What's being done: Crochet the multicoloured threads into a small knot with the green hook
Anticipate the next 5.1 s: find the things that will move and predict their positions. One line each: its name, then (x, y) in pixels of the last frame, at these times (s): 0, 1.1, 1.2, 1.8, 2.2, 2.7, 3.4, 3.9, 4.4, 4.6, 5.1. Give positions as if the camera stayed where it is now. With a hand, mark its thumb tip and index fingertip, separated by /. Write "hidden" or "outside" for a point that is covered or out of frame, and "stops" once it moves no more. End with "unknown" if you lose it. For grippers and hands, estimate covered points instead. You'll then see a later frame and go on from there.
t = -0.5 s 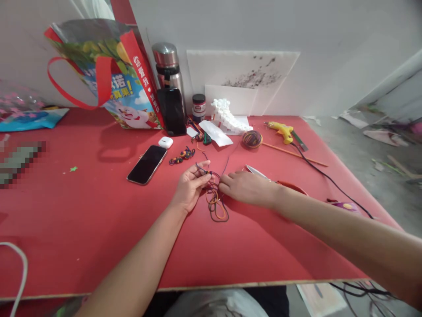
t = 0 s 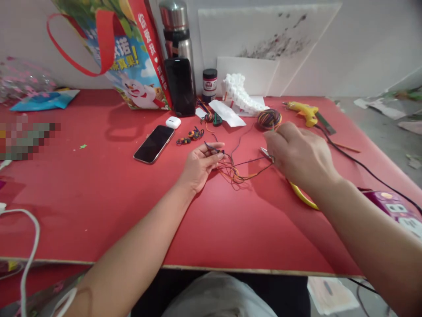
green crochet hook: hidden (286, 123) (288, 120) (266, 150) (262, 155) stops
multicoloured thread crochet piece: (221, 156) (221, 152) (221, 153) (225, 151) (224, 152) (224, 153) (226, 153) (229, 154) (231, 155) stops
left hand: (229, 154)/(223, 145) (225, 152)/(221, 143) (226, 152)/(221, 144) (230, 151)/(223, 147) (230, 151)/(221, 147) (230, 152)/(222, 148) (233, 151)/(225, 148) (235, 152)/(228, 149) (238, 153)/(230, 149) stops
right hand: (274, 144)/(264, 150) (290, 105)/(259, 120) (298, 100)/(270, 117) (261, 144)/(264, 143) (256, 149)/(252, 149) (256, 149)/(252, 149) (254, 151)/(252, 150) stops

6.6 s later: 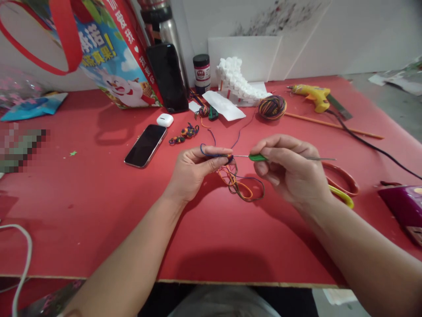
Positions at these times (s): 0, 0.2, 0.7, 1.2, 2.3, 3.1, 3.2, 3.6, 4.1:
multicoloured thread crochet piece: (229, 159) (230, 158) (232, 160) (226, 154) (229, 155) (226, 153) stops
left hand: (234, 158)/(227, 153) (235, 158)/(228, 152) (236, 161)/(230, 154) (233, 153)/(223, 147) (232, 153)/(226, 147) (231, 153)/(223, 146) (230, 153)/(222, 146) (229, 153)/(220, 146) (228, 149)/(221, 147)
right hand: (253, 150)/(258, 151) (256, 149)/(261, 150) (256, 152)/(259, 152) (251, 149)/(250, 148) (249, 149)/(252, 150) (259, 133)/(252, 149) stops

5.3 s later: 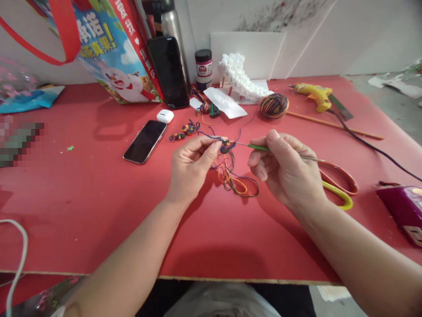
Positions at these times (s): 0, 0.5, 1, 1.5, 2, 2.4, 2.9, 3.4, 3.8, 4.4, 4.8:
green crochet hook: (266, 149) (263, 151) (263, 154) (277, 165) (276, 169) (277, 172) (275, 175) (276, 174) (271, 178) (260, 178) (258, 178)
multicoloured thread crochet piece: (226, 147) (229, 149) (230, 149) (231, 156) (226, 158) (224, 157) (224, 155) (225, 151) stops
left hand: (226, 140)/(224, 144) (231, 147)/(225, 139) (237, 152)/(228, 143) (233, 145)/(229, 139) (224, 136)/(221, 139) (223, 134)/(218, 139) (224, 137)/(219, 142) (221, 132)/(216, 143) (223, 133)/(216, 152) (236, 152)/(223, 131) (236, 150)/(220, 123)
right hand: (265, 129)/(254, 146) (265, 132)/(249, 149) (274, 125)/(244, 146) (242, 153)/(233, 153) (241, 156)/(229, 154) (243, 158)/(227, 153) (243, 160)/(224, 152) (245, 160)/(226, 150) (243, 164)/(228, 150) (238, 167)/(227, 154) (239, 168)/(230, 154)

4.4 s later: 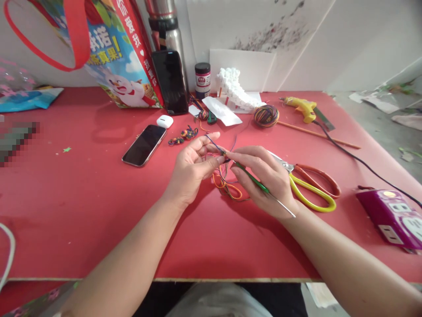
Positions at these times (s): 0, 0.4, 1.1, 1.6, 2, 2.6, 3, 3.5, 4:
green crochet hook: (254, 180) (252, 180) (254, 176) (254, 179) (262, 175) (260, 168) (257, 171) (258, 167) (257, 165)
left hand: (232, 156)/(221, 137) (232, 155)/(218, 130) (231, 153)/(213, 114) (230, 153)/(215, 117) (236, 158)/(222, 116) (236, 157)/(223, 123) (234, 155)/(216, 122) (230, 152)/(208, 113) (230, 155)/(208, 112)
right hand: (234, 170)/(225, 158) (235, 171)/(227, 158) (236, 172)/(227, 160) (236, 177)/(225, 161) (248, 167)/(231, 172) (251, 155)/(239, 167) (253, 158)/(240, 164) (254, 149)/(237, 161) (249, 148)/(235, 167)

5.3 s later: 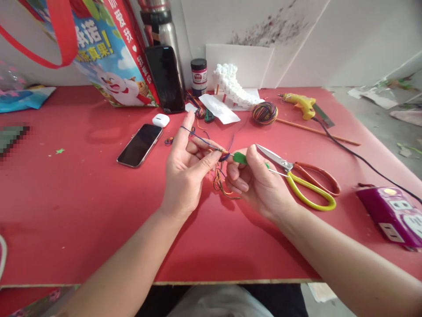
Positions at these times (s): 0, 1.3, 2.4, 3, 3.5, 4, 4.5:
green crochet hook: (251, 162) (258, 163) (262, 162) (263, 163) stops
left hand: (223, 148)/(198, 110) (221, 149)/(212, 130) (220, 150)/(208, 124) (219, 149)/(209, 121) (223, 149)/(216, 122) (223, 148)/(215, 124) (224, 150)/(213, 125)
right hand: (255, 135)/(234, 167) (248, 143)/(231, 156) (258, 138)/(230, 156) (251, 144)/(231, 159) (251, 147)/(233, 157) (251, 149)/(232, 157) (253, 145)/(233, 156)

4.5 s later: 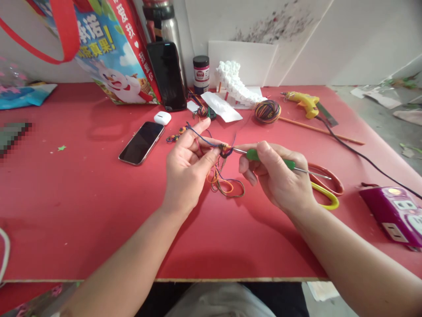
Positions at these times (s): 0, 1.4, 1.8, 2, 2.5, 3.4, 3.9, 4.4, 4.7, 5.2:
green crochet hook: (270, 159) (270, 161) (270, 161) (271, 161) (283, 157) (270, 161) (268, 168) (276, 171) stops
multicoloured thread crochet piece: (226, 151) (225, 150) (225, 151) (225, 151) (235, 165) (233, 157) (233, 157) (236, 160) (233, 161) (237, 155)
left hand: (227, 148)/(216, 122) (223, 146)/(213, 122) (226, 145)/(214, 121) (226, 146)/(218, 120) (233, 158)/(237, 132) (239, 154)/(198, 100) (238, 152)/(183, 97) (233, 152)/(204, 105) (225, 146)/(201, 107) (227, 148)/(205, 108)
right hand: (257, 142)/(236, 154) (258, 145)/(237, 152) (257, 145)/(237, 156) (257, 145)/(238, 157) (257, 146)/(250, 163) (261, 144)/(243, 167) (249, 156)/(236, 152) (247, 159)/(233, 157) (247, 158)/(232, 159) (251, 153)/(237, 151)

